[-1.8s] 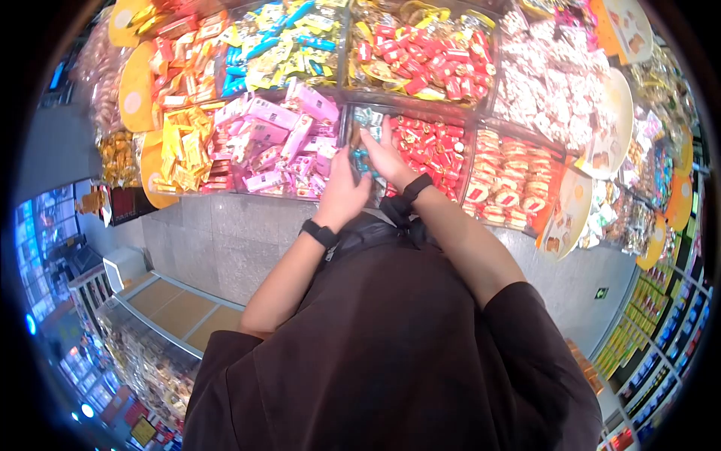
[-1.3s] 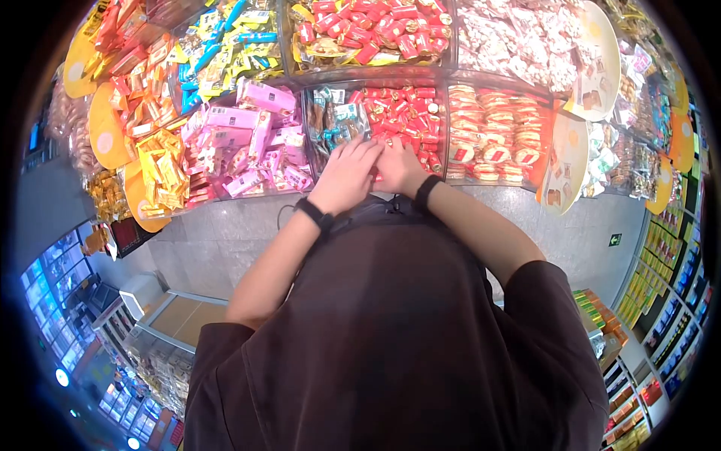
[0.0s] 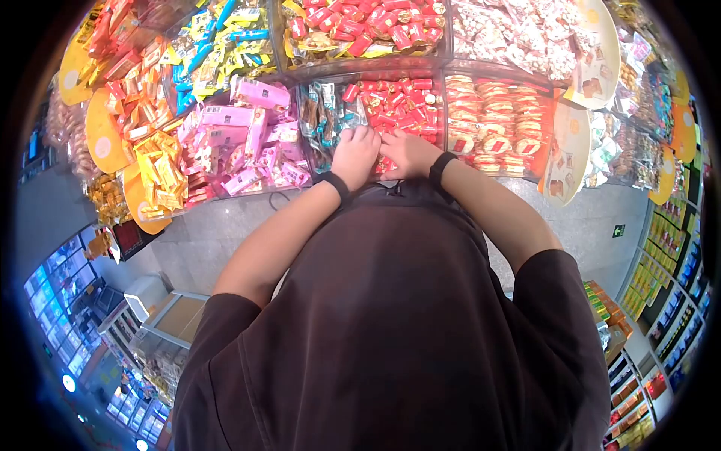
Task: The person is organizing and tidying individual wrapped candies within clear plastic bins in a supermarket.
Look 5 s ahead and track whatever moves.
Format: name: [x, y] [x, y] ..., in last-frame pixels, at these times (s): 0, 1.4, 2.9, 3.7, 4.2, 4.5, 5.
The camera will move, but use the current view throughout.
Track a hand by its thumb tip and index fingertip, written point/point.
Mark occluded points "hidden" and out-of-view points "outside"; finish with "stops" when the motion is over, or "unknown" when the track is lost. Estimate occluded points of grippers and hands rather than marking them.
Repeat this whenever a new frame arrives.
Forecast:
handful of red wrapped candies: hidden hidden [397, 159] [372, 133] [364, 70] [310, 46] [315, 11]
handful of red wrapped candies: hidden [407, 141] [467, 110] [474, 122] [420, 47] [403, 31] [350, 18]
left hand: [372, 160]/[372, 140] [383, 165]/[391, 152] [391, 168]/[403, 154] [372, 118]/[382, 115] [375, 53]/[389, 49] [314, 36]/[317, 33] [317, 21]/outside
right hand: [386, 177]/[383, 153] [412, 146]/[401, 131] [458, 117]/[464, 95] [485, 117]/[471, 100] [406, 60]/[400, 34] [390, 45]/[398, 23] [338, 40]/[340, 12]

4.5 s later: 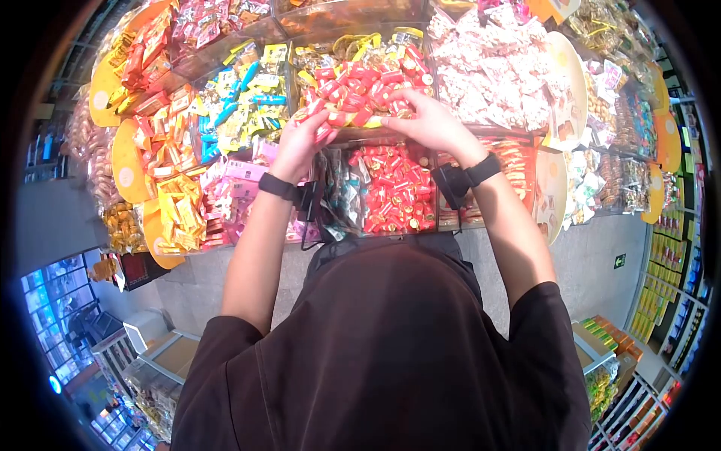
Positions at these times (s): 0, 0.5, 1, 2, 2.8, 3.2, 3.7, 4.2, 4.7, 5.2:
handful of red wrapped candies: [322, 118] [326, 85] [314, 97] hidden hidden hidden hidden hidden hidden hidden
handful of red wrapped candies: [397, 107] [354, 95] [341, 90] hidden hidden hidden hidden hidden hidden hidden
small handful of red wrapped candies: hidden hidden hidden hidden hidden [386, 192] [390, 174] [379, 170] [357, 149] [359, 103]
left hand: [326, 110]/[328, 107] [327, 93]/[315, 72] [317, 118]/[314, 90] [378, 223]/[378, 213] [377, 225]/[376, 220] [372, 188]/[368, 183] [382, 169]/[389, 172] [379, 130]/[408, 141] [353, 124]/[372, 125] [348, 81]/[361, 84]
right hand: [386, 120]/[392, 99] [345, 114]/[346, 89] [351, 116]/[342, 100] [409, 215]/[400, 198] [405, 211]/[402, 205] [398, 201]/[404, 181] [397, 182]/[403, 176] [379, 195]/[378, 173] [374, 167]/[365, 146] [379, 139]/[372, 98]

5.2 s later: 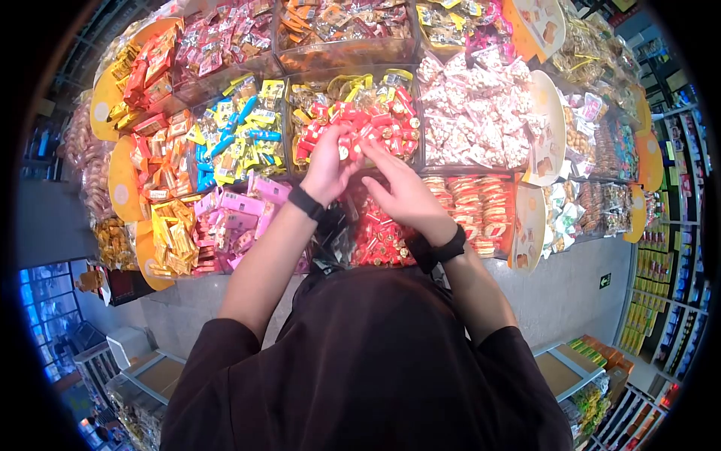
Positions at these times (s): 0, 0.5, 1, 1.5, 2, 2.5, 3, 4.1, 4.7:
small handful of red wrapped candies: [350, 147] [360, 96] [360, 93] hidden hidden hidden hidden hidden hidden
left hand: [341, 126]/[353, 128] [366, 84]/[352, 82] [366, 105]/[355, 87] [352, 214]/[360, 214] [376, 222]/[374, 210] [385, 223]/[387, 202] [379, 253]/[381, 251] [369, 251]/[369, 235] [370, 252]/[373, 229]
right hand: [369, 184]/[364, 145] [403, 153]/[403, 139] [406, 190]/[406, 182] [387, 229]/[378, 193] [378, 249]/[373, 240] [404, 225]/[394, 210] [376, 222]/[384, 207] [385, 253]/[386, 230] [387, 245]/[383, 226]

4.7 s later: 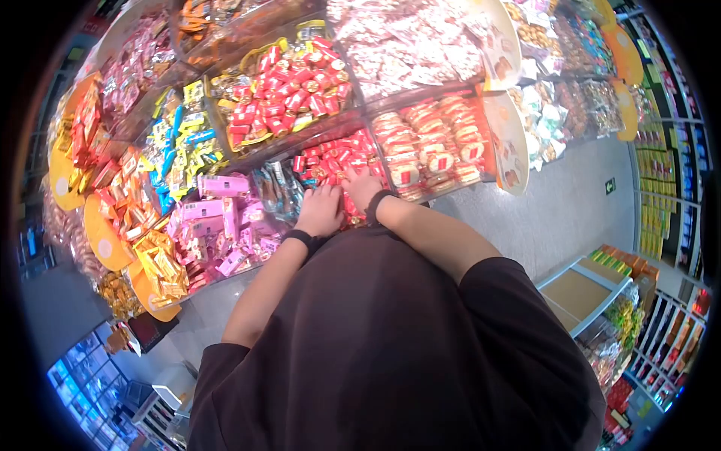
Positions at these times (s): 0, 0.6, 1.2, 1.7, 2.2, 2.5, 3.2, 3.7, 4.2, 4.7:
left hand: [339, 212]/[334, 188] [340, 210]/[334, 195] [340, 210]/[333, 196] [345, 214]/[334, 194] [349, 215]/[343, 169] [349, 210]/[340, 183] [344, 209]/[341, 190] [350, 209]/[344, 180] [350, 207]/[344, 187] [350, 204]/[346, 187]
right hand: [357, 199]/[347, 180] [359, 191]/[348, 185] [360, 192]/[351, 186] [364, 201]/[351, 183] [363, 189]/[361, 183] [361, 188]/[357, 183] [365, 191]/[362, 181] [364, 194]/[358, 180] [362, 190]/[361, 184] [365, 196]/[361, 186]

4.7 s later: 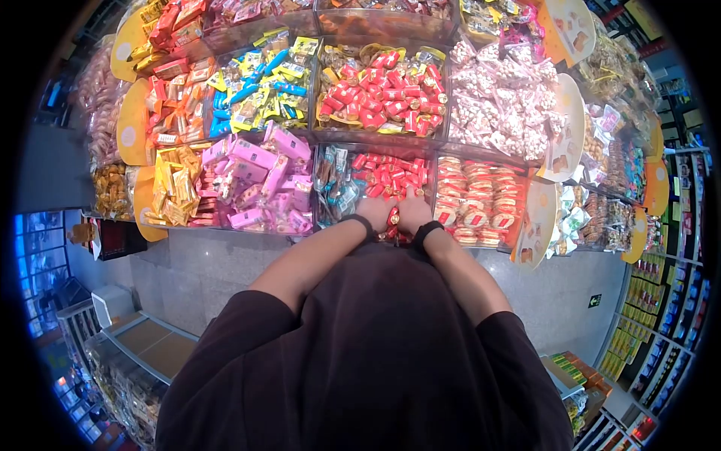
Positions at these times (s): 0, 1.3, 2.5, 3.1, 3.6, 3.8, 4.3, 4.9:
handful of red wrapped candies: [383, 204] [384, 160] [372, 59] [382, 62] [382, 62] hidden hidden hidden
handful of red wrapped candies: [404, 203] [412, 168] [411, 63] [410, 65] [410, 65] hidden hidden hidden
left hand: [387, 221]/[390, 205] [393, 174]/[391, 159] [372, 65]/[361, 46] [355, 116]/[363, 95] [362, 222]/[371, 215] [372, 238]/[373, 229] [384, 249]/[385, 225] [382, 245]/[385, 224]
right hand: [404, 220]/[403, 210] [403, 185]/[403, 170] [416, 60]/[415, 48] [421, 173]/[416, 167] [404, 237]/[400, 221] [397, 236]/[403, 226] [392, 238]/[394, 225] [396, 231]/[394, 224]

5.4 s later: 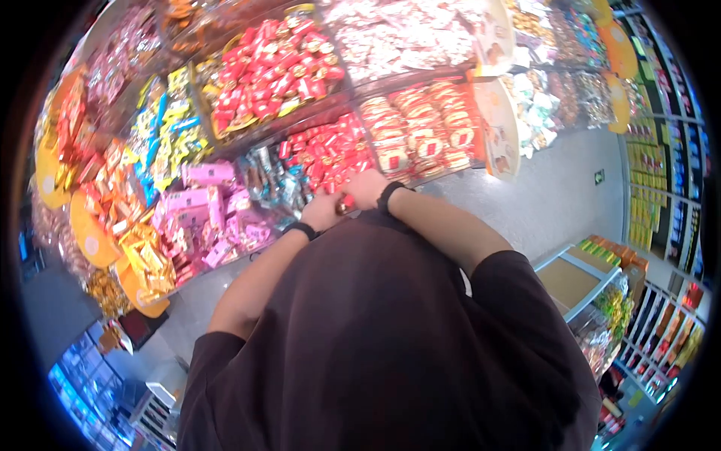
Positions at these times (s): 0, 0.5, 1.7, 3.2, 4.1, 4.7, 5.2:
handful of red wrapped candies: [340, 207] [340, 204] [339, 206] [338, 199] [338, 195] [263, 140] [233, 123]
handful of red wrapped candies: hidden hidden [349, 194] [350, 192] [363, 195] [343, 111] [330, 76]
left hand: [346, 220]/[342, 196] [347, 222]/[340, 197] [349, 216]/[340, 198] [347, 211]/[342, 203] [342, 199]/[339, 194] [263, 129]/[265, 126] [228, 109]/[229, 109]
right hand: [356, 199]/[347, 190] [358, 200]/[354, 193] [353, 204]/[355, 192] [358, 207]/[360, 196] [361, 189]/[356, 186] [329, 103]/[323, 91] [317, 65]/[315, 58]

